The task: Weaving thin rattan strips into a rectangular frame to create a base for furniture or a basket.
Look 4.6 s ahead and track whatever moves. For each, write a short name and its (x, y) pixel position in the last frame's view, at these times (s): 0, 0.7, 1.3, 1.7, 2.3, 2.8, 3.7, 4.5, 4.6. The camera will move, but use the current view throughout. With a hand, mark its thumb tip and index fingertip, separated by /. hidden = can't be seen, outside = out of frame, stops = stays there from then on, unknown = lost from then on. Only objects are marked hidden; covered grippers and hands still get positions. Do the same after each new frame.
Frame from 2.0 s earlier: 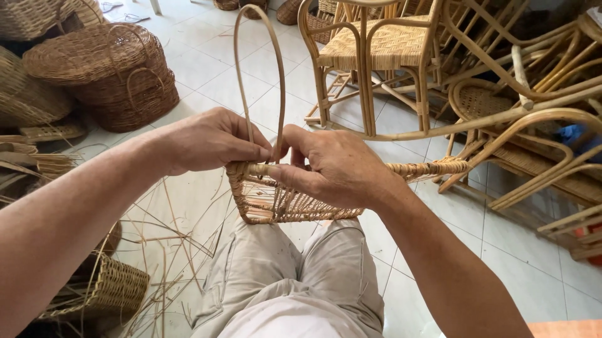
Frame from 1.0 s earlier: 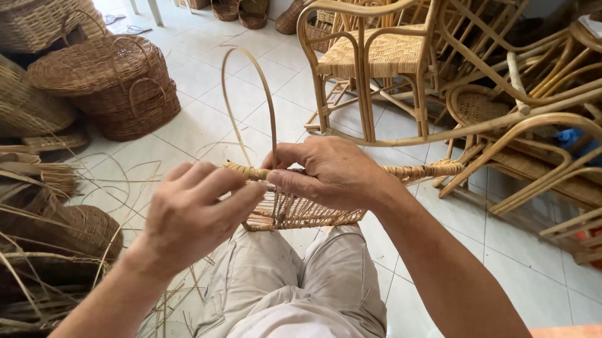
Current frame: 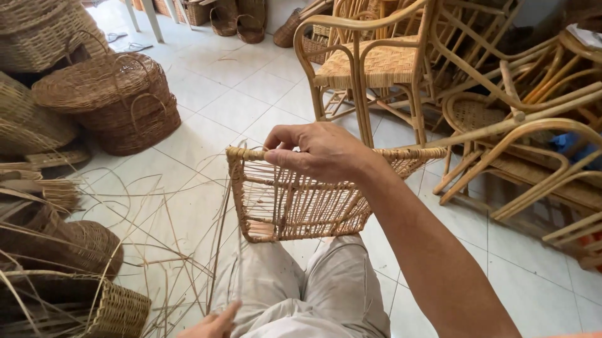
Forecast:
rectangular woven rattan frame: (306, 199) (310, 198) (314, 193) (314, 194) (305, 197) (293, 209) (319, 252) (320, 270) (324, 279)
long thin rattan strip: (222, 230) (209, 220) (177, 209) (160, 204) (143, 205) (184, 219) hidden (136, 310) (153, 299)
left hand: outside/(241, 300) (243, 314)/(228, 254) unknown
right hand: (267, 157)/(268, 159) (262, 154)/(264, 158) (273, 143)/(268, 151) (273, 140)/(269, 148) (263, 153)/(267, 157) (267, 172)/(269, 172) (269, 322)/(268, 289) outside/(282, 332) outside

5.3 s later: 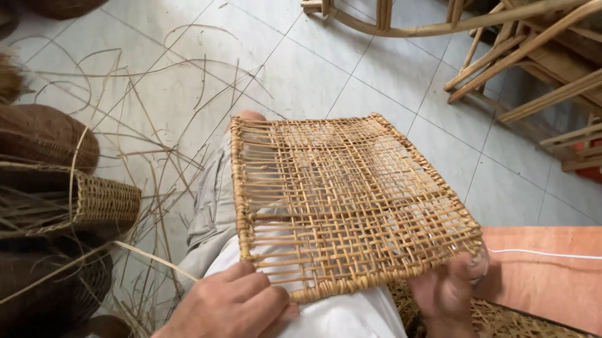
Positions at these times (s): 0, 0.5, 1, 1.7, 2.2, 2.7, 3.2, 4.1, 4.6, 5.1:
rectangular woven rattan frame: (339, 197) (349, 137) (285, 138) (270, 122) (256, 120) (252, 123) (247, 124) (256, 125) (257, 125) (253, 128)
long thin rattan strip: (150, 256) (162, 216) (207, 207) (208, 201) (209, 198) (201, 196) (194, 197) (185, 202) (286, 184) (280, 180)
left hand: (294, 303)/(262, 312) (331, 258)/(311, 259) (306, 208)/(293, 217) (302, 182)/(293, 193) (299, 189)/(286, 196) (293, 190)/(281, 197) (293, 199)/(282, 203) (285, 178)/(275, 190) (281, 178)/(269, 190) (254, 178)/(256, 174)
right hand: (465, 256)/(431, 208) (438, 132)/(428, 100) (367, 121)/(358, 113) (318, 204)/(306, 189) (322, 183)/(312, 173) (301, 185)/(302, 169) (341, 192)/(335, 175) (309, 180)/(306, 162) (312, 193)/(310, 174) (311, 193)/(311, 177)

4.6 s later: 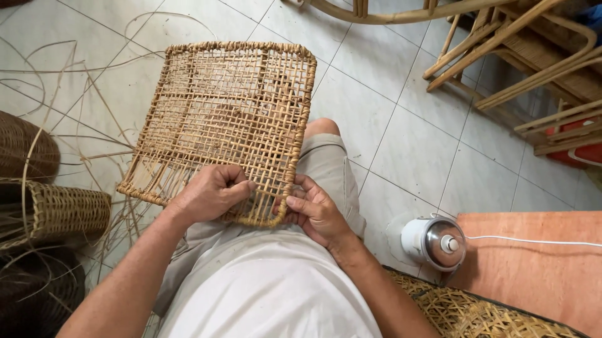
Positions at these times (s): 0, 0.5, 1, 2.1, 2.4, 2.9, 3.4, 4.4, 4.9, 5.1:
long thin rattan strip: (259, 191) (251, 187) (247, 189) (232, 176) (233, 177) (196, 163) (352, 199) (353, 178) (354, 181) (160, 186)
left hand: (253, 185)/(241, 197) (223, 187)/(226, 182) (209, 184)/(210, 181) (181, 167)/(184, 166) (180, 165)/(183, 168) (94, 132)/(98, 140) (269, 184)/(280, 181) (272, 207)/(277, 202) outside (4, 177)/(3, 174)
right hand: (286, 199)/(284, 178) (285, 198)/(286, 181) (290, 193)/(285, 187) (289, 197)/(300, 197) (291, 197)/(300, 192) (288, 203)/(293, 197) (307, 183)/(293, 193) (297, 184)/(297, 203) (296, 187)/(298, 200) (301, 182)/(297, 199)

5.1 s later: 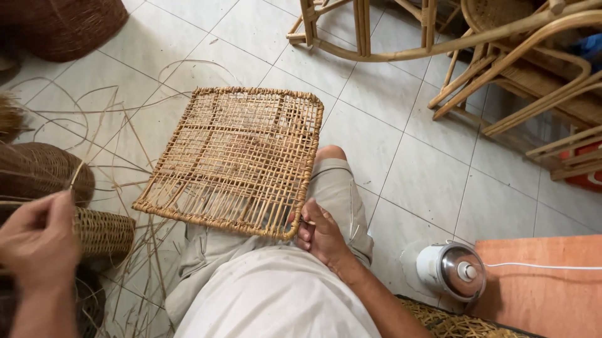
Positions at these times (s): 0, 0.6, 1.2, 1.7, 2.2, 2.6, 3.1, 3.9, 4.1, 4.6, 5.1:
long thin rattan strip: (188, 202) (441, 203) (366, 290) (363, 300) (371, 215) (349, 285) (411, 198) (351, 292) (405, 175) (428, 186) (391, 189)
left hand: (65, 193)/(64, 191) (292, 229)/(288, 223) (53, 195)/(56, 190) (295, 221)/(289, 220) (91, 202)/(87, 196) (241, 209)/(249, 200) (244, 215)/(252, 209) (216, 210)/(218, 202) (267, 215)/(274, 203) (260, 221)/(260, 216) (270, 219)/(271, 215)

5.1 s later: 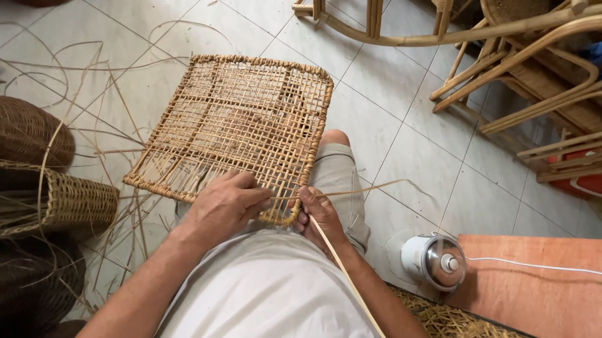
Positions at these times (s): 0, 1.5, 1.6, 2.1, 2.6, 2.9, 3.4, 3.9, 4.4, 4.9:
long thin rattan strip: (400, 181) (353, 284) (354, 285) (354, 285) (354, 287) (353, 287) (352, 287) (356, 285) (360, 282) (361, 281)
left hand: (269, 203)/(270, 199) (293, 202)/(296, 203) (294, 201)/(294, 199) (281, 204)/(278, 197) (273, 201)/(275, 203) (273, 199)/(274, 202) (277, 201)/(272, 201) (269, 200)/(258, 198) (264, 202)/(263, 200) (272, 202)/(269, 199)

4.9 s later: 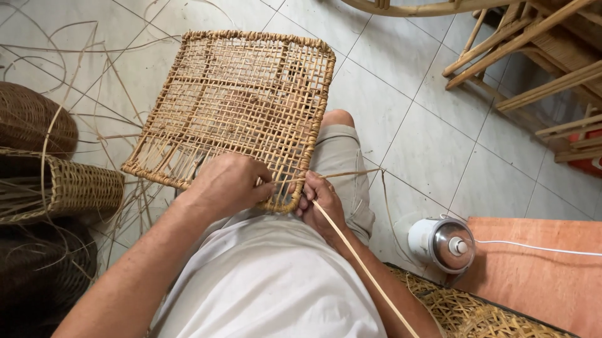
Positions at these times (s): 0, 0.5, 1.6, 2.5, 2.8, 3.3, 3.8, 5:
long thin rattan strip: (365, 270) (365, 270) (371, 269) (390, 265) (395, 262) (395, 259) (391, 260) (365, 264)
left hand: (271, 188)/(268, 185) (273, 188)/(271, 191) (281, 188)/(269, 191) (278, 188)/(273, 186) (281, 188)/(273, 187) (282, 184)/(272, 186) (283, 185)/(273, 189) (248, 181)/(243, 178)
right hand: (307, 173)/(310, 198) (308, 173)/(311, 199) (312, 177)/(314, 202) (318, 176)/(319, 201) (320, 176)/(320, 200) (321, 176)/(323, 202) (320, 177)/(322, 200) (316, 174)/(317, 200)

